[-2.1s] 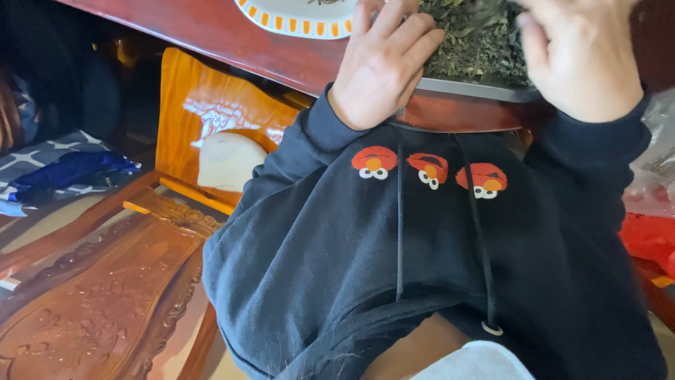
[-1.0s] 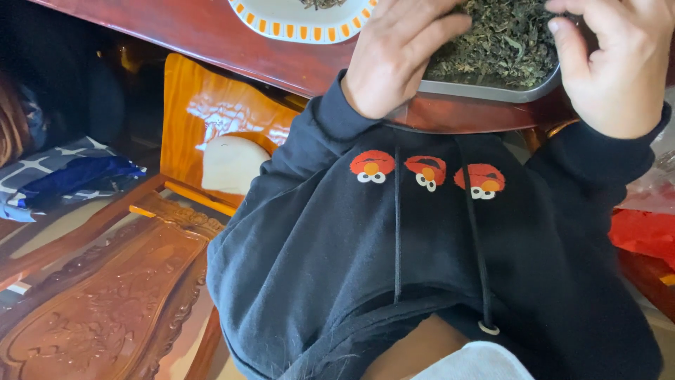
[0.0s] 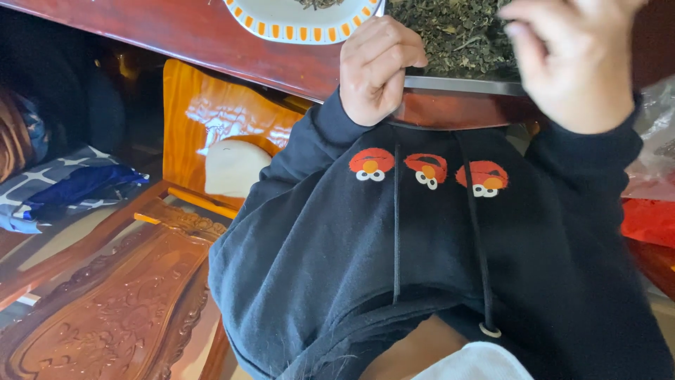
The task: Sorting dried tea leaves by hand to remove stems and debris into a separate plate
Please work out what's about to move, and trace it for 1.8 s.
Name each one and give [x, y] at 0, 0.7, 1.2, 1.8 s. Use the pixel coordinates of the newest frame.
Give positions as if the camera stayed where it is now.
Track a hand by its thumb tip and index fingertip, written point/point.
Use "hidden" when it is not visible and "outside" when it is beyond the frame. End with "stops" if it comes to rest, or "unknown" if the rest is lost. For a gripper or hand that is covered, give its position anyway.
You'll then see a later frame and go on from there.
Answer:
left hand: [396, 49]/[421, 63] [404, 54]/[428, 60] [464, 54]/[463, 31] [461, 59]/[459, 51]

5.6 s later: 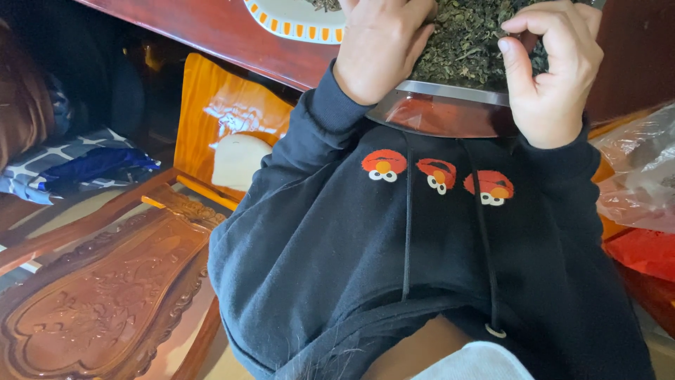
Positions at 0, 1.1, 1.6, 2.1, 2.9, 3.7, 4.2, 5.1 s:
right hand: [505, 32]/[509, 32] [537, 19]/[535, 16] [553, 20]/[550, 16] [569, 33]/[540, 25] [563, 32]/[533, 9] [515, 31]/[522, 36] [535, 28]/[539, 33] [539, 22]/[534, 11]

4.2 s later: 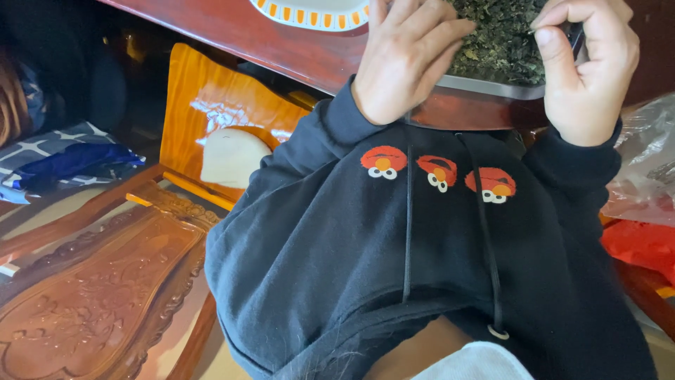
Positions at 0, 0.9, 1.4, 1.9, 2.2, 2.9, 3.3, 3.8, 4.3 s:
small dried tea leaf piece: hidden hidden hidden hidden hidden hidden [484, 39] [491, 20] [500, 25]
right hand: [539, 25]/[542, 30] [544, 19]/[539, 8] [555, 24]/[547, 17] [559, 21]/[551, 17] [562, 22]/[555, 18] [506, 34]/[508, 26] [489, 33]/[495, 34] [494, 17]/[500, 24] [513, 12]/[511, 23]

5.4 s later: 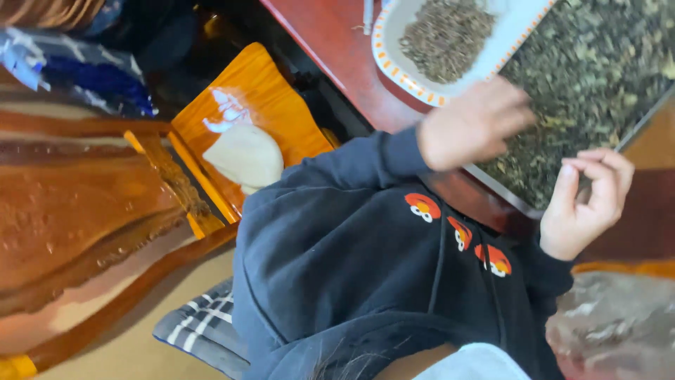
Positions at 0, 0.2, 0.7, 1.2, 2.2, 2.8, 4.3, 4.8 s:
metal tray of dried tea leaves: [580, 79] [580, 79] [580, 79] [580, 79] [580, 79] [580, 79] [539, 141] [529, 139]
small dried tea leaf piece: hidden hidden hidden hidden [535, 156] [527, 173] hidden hidden
left hand: [504, 138]/[532, 116] [524, 134]/[551, 130] [514, 141]/[522, 140] [520, 146]/[547, 146] [537, 154]/[531, 150] [528, 172]/[520, 167] [465, 110]/[458, 94] unknown
right hand: [574, 161]/[566, 163] [566, 157]/[561, 158] [586, 169]/[578, 172] [577, 164]/[584, 164] [539, 151]/[539, 160] [528, 166]/[532, 175] [589, 182]/[585, 176] unknown

